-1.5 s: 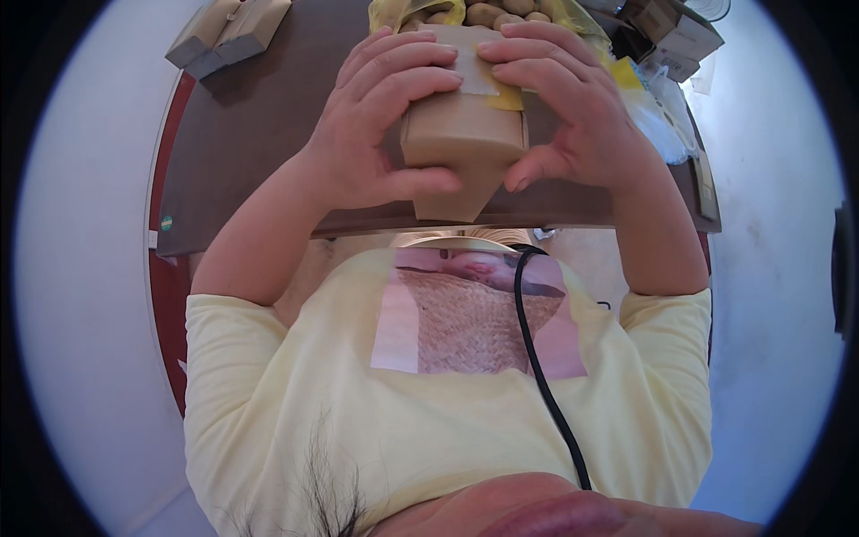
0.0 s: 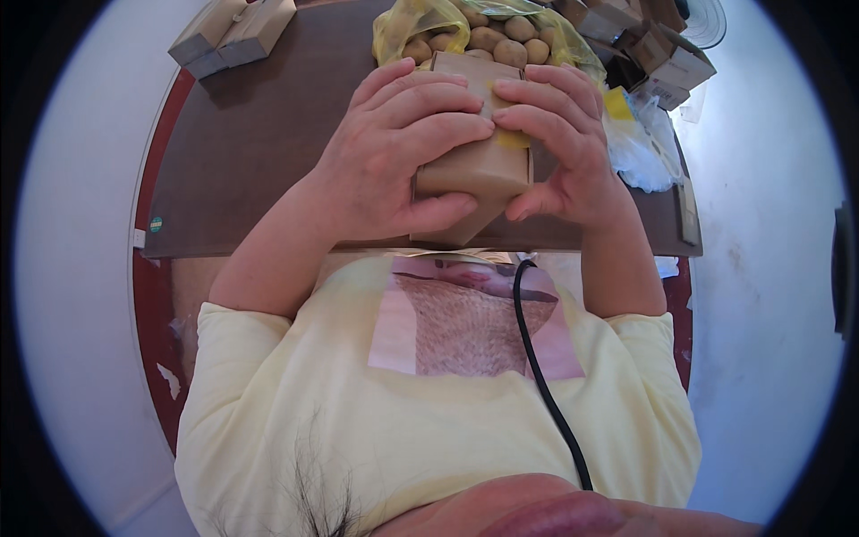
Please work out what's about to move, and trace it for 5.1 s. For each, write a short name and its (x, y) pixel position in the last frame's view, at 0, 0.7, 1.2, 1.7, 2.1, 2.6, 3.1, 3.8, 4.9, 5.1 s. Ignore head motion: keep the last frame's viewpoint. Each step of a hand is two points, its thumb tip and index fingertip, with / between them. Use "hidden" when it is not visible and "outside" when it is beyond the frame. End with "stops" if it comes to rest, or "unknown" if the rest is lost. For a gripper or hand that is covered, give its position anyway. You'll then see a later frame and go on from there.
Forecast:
taped brown cardboard box: (472, 150) (470, 150) (422, 152) (495, 154) (549, 192) (530, 195) (515, 193) (501, 185) stops
left hand: (459, 195)/(482, 125) (439, 204)/(433, 103) (416, 204)/(401, 57) (444, 244)/(454, 106) (484, 228)/(528, 146) (475, 225)/(512, 151) (437, 217)/(434, 144) (425, 218)/(417, 147) (408, 193)/(411, 179) (423, 197)/(422, 187)
right hand: (499, 213)/(500, 114) (498, 211)/(499, 115) (456, 204)/(453, 102) (540, 208)/(562, 137) (580, 245)/(598, 209) (581, 243)/(586, 200) (582, 233)/(585, 174) (491, 245)/(497, 167) (472, 250)/(467, 167) (475, 254)/(468, 167)

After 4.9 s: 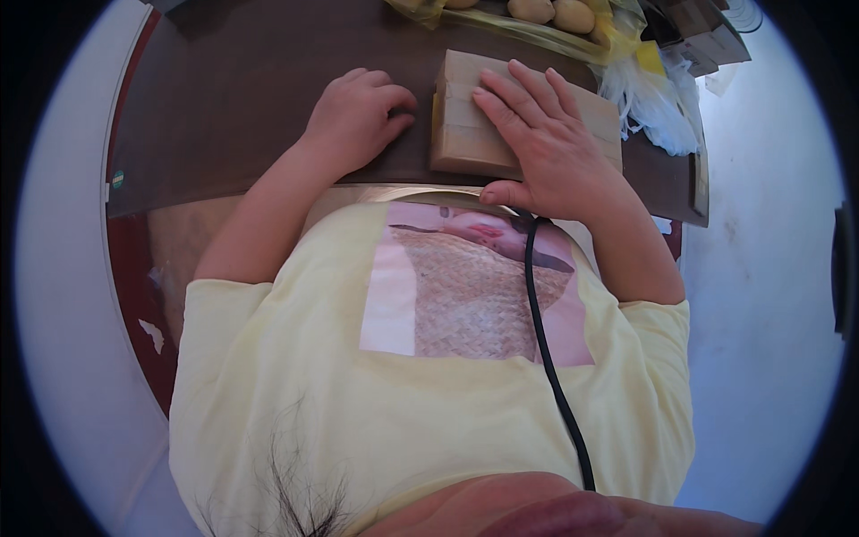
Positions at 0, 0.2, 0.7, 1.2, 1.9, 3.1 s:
taped brown cardboard box: (525, 118) (520, 115) (516, 114) (519, 114) (534, 125) (536, 132)
left hand: (403, 118)/(408, 103) (421, 124)/(421, 112) (425, 129)/(426, 91) (421, 134)/(422, 103) (418, 171)/(458, 100) (429, 159)/(442, 108)
right hand: (479, 190)/(480, 93) (482, 195)/(482, 93) (481, 202)/(482, 93) (482, 196)/(481, 93) (493, 201)/(484, 115) (470, 169)/(462, 123)

